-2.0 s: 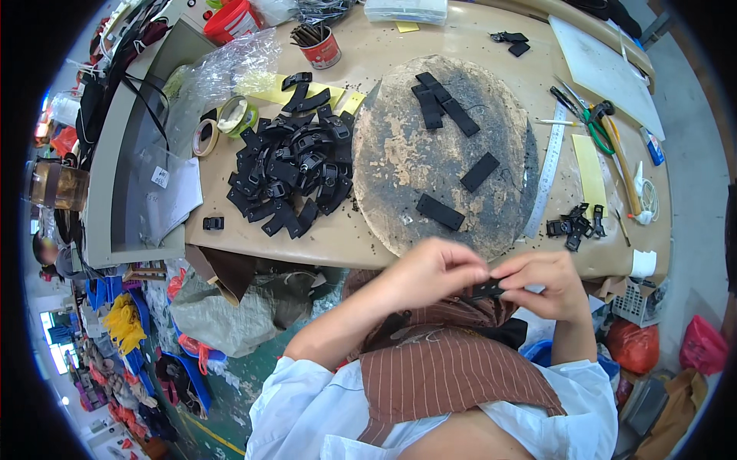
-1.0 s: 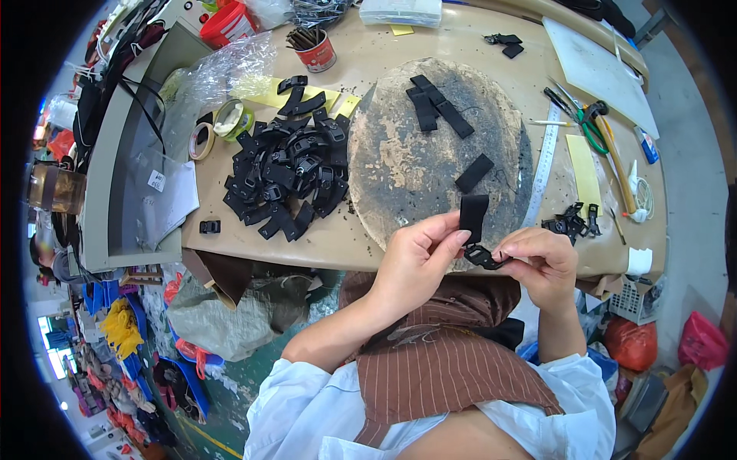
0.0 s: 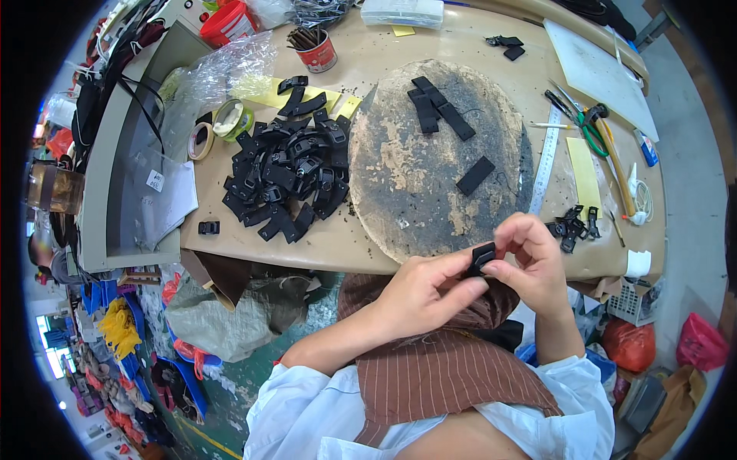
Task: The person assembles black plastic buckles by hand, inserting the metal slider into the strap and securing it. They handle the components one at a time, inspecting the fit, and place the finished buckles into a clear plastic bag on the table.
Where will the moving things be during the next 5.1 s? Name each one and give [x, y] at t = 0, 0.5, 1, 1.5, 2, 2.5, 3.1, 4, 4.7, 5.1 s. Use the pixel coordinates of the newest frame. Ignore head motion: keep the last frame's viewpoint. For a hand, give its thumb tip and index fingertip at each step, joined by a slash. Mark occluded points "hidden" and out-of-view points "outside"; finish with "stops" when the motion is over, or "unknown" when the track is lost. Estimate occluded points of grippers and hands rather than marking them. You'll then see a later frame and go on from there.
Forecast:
black plastic buckle: [481, 263] [474, 248] [478, 251] [464, 239] hidden hidden hidden hidden hidden hidden
black webbing strap: [483, 253] [471, 239] [479, 243] [463, 232] hidden hidden hidden hidden hidden hidden
black plastic buckle: [592, 222] [592, 222] [592, 222] [592, 222] [592, 222] [594, 199] [440, 240] [434, 236] [458, 313] [492, 290]
left hand: [478, 279]/[489, 255] [458, 257]/[454, 231] [457, 261]/[458, 248] [441, 238]/[440, 226] [251, 166]/[233, 151] [468, 247]/[467, 218] [454, 242]/[467, 224] [448, 238]/[451, 231] [461, 310]/[459, 319] [478, 279]/[482, 279]
right hand: [487, 267]/[491, 249] [493, 248]/[494, 231] [498, 244]/[496, 235] [484, 242]/[480, 229] [595, 234]/[606, 223] [587, 207]/[593, 192] [473, 260]/[472, 236] [456, 267]/[464, 251] [473, 320]/[457, 297] [503, 305]/[505, 294]

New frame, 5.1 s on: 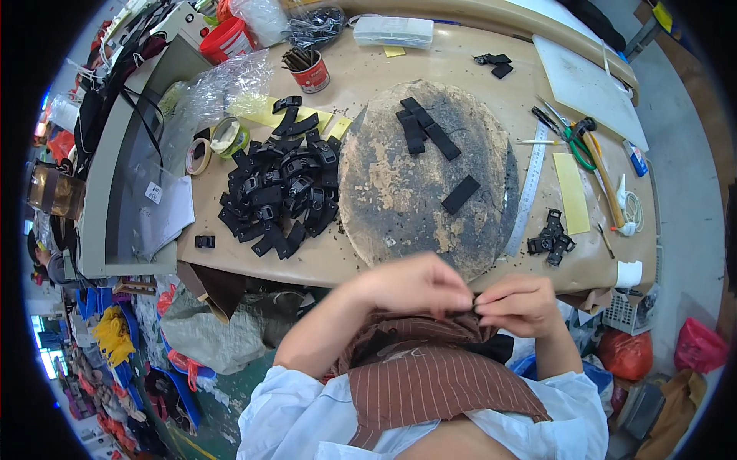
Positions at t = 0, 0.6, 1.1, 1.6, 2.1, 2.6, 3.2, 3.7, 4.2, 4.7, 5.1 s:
black plastic buckle: [476, 305] [482, 305] [463, 288] [459, 287] [464, 285] [465, 283] [461, 277] [462, 267] [466, 270] [448, 272] [304, 205]
black webbing strap: [461, 194] [459, 233] [458, 251] [456, 268] [463, 274] [464, 276] [463, 272] [460, 261] [465, 263] [448, 266] [306, 202]
black webbing strap: [417, 113] [417, 113] [417, 113] [417, 113] [417, 113] [417, 113] [417, 113] [417, 113] [417, 113] [417, 113] [416, 134]
left hand: [464, 294]/[468, 294] [458, 235]/[464, 228] [453, 260]/[466, 247] [447, 277]/[462, 269] [452, 279]/[467, 259] [451, 286]/[465, 275] [452, 289]/[457, 280] [448, 277]/[448, 265] [443, 273]/[443, 258] [427, 272]/[429, 257] [296, 206]/[294, 194]
right hand: [488, 320]/[489, 308] [497, 310]/[505, 292] [477, 302]/[487, 290] [471, 281]/[475, 271] [473, 290]/[479, 277] [467, 292]/[475, 280] [465, 281]/[463, 265] [478, 262]/[475, 249] [484, 273]/[483, 259] [467, 274]/[465, 263] [528, 250]/[536, 226]

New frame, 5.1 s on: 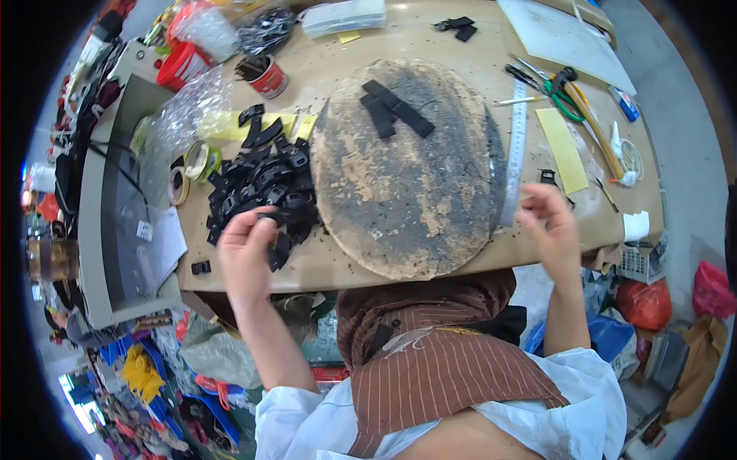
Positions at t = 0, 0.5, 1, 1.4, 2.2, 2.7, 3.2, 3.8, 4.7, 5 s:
black plastic buckle: hidden [546, 197] [534, 187] [463, 239] [433, 254] [443, 296] [446, 311] [486, 270] [465, 269] [466, 257]
black webbing strap: [418, 123] [423, 125] [423, 227] [413, 222] [413, 222] [413, 222] [413, 222] [426, 216] [445, 231] [463, 241]
black webbing strap: [381, 120] [385, 153] [389, 186] stops
left hand: [273, 220]/[269, 208] [430, 109]/[413, 84] [437, 246]/[430, 201] [465, 256]/[472, 251] [425, 260]/[426, 251] [433, 298]/[438, 285] [439, 313]/[444, 304] [412, 216]/[425, 196] [431, 235]/[439, 222] [447, 254]/[451, 240]
right hand: [522, 218]/[527, 192] [555, 202]/[558, 190] [548, 176]/[547, 164] [472, 251]/[464, 227] [437, 274]/[442, 268] [458, 309]/[438, 278] [460, 329]/[456, 312] [499, 277]/[507, 243] [479, 280]/[483, 268] [474, 263]/[473, 249]

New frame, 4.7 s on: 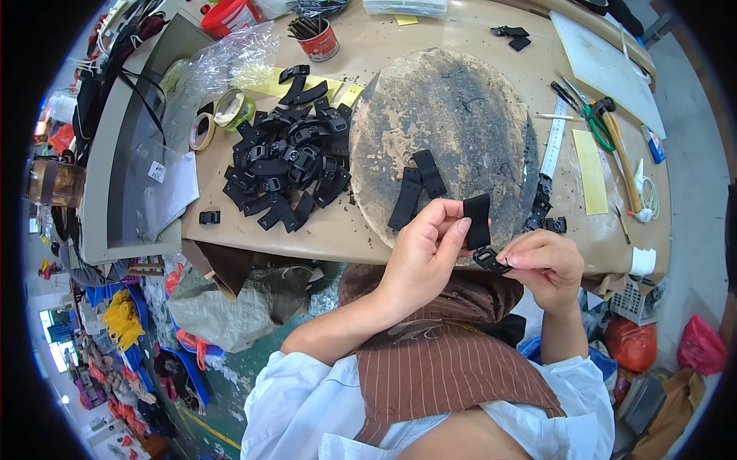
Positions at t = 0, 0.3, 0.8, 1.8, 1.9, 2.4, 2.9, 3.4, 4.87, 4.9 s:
black plastic buckle: [492, 261] [492, 251] [496, 258] [485, 248] [487, 244] [484, 236] [482, 236] hidden hidden hidden
black webbing strap: [477, 221] [493, 234] [493, 244] [483, 240] [485, 235] [482, 229] [481, 229] hidden hidden hidden
black plastic buckle: hidden hidden hidden hidden hidden hidden hidden [550, 209] [469, 240] [473, 244]
left hand: [463, 222]/[471, 213] [474, 244]/[479, 232] [475, 258]/[488, 243] [470, 256]/[467, 236] [468, 247]/[465, 229] [464, 236]/[471, 232] [460, 230]/[465, 233] [286, 154]/[275, 148] [462, 247]/[464, 232] [463, 251]/[466, 238]
right hand: [502, 275]/[511, 262] [499, 259]/[502, 244] [498, 266]/[508, 248] [503, 247]/[504, 231] [504, 243]/[506, 229] [504, 230]/[497, 229] [503, 227]/[498, 228] [550, 194]/[557, 173] [460, 273]/[478, 260] [461, 277]/[481, 260]

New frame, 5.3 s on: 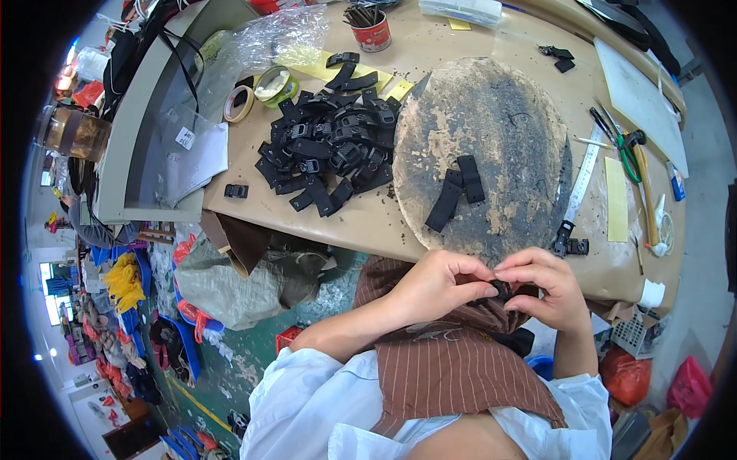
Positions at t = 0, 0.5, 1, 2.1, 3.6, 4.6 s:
black plastic buckle: [501, 289] [504, 285] [503, 300] [511, 273] [508, 264] [507, 262]
black webbing strap: [443, 206] [443, 206] [479, 227] [516, 257] stops
left hand: [491, 292]/[495, 285] [469, 239]/[465, 219] [479, 228]/[491, 212] [500, 274]/[514, 259] [500, 275]/[510, 248] [498, 270]/[501, 251]
right hand: [505, 307]/[503, 278] [521, 288]/[529, 277] [524, 305]/[540, 288] [517, 277]/[528, 259] [521, 258]/[520, 247] [526, 261]/[527, 246]

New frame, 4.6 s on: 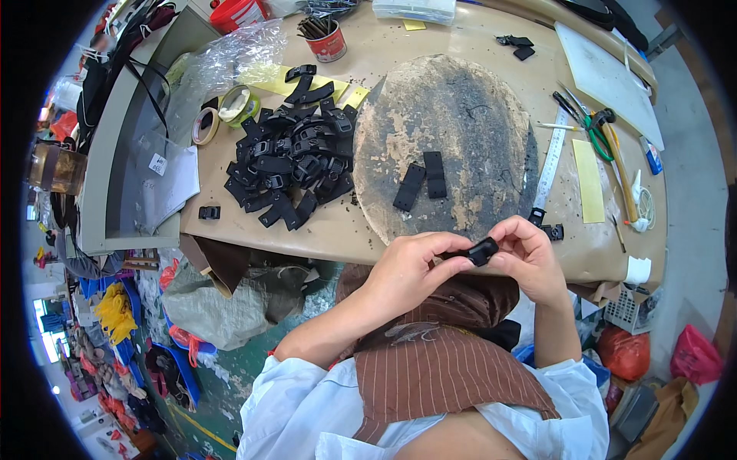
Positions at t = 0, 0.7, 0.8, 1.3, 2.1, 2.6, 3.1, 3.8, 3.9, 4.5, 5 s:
black plastic buckle: [480, 255] [484, 256] [485, 256] [483, 258] [489, 255] [485, 247] [473, 246] [364, 169] hidden hidden hidden
black webbing strap: [484, 246] [483, 248] [484, 248] [483, 251] [488, 247] [483, 240] [471, 240] [368, 165] hidden hidden hidden
black plastic buckle: [536, 217] [536, 217] [536, 217] [536, 217] [536, 217] [536, 217] [536, 217] [536, 217] [536, 217] [474, 264] [459, 247]
left hand: [466, 265]/[468, 246] [466, 265]/[472, 245] [465, 266]/[471, 246] [469, 265]/[472, 248] [464, 256]/[467, 241] [460, 247]/[463, 234] [459, 244]/[467, 221] [341, 176]/[339, 158] [295, 154]/[283, 136] [470, 260]/[481, 259] [462, 245]/[464, 231]
right hand: [494, 253]/[494, 238] [502, 246]/[498, 240] [505, 246]/[500, 240] [499, 257]/[504, 242] [507, 257]/[506, 246] [506, 245]/[502, 234] [499, 239]/[488, 229] [524, 219]/[529, 198] [541, 216]/[545, 198] [485, 272]/[478, 248] [456, 284]/[471, 265]

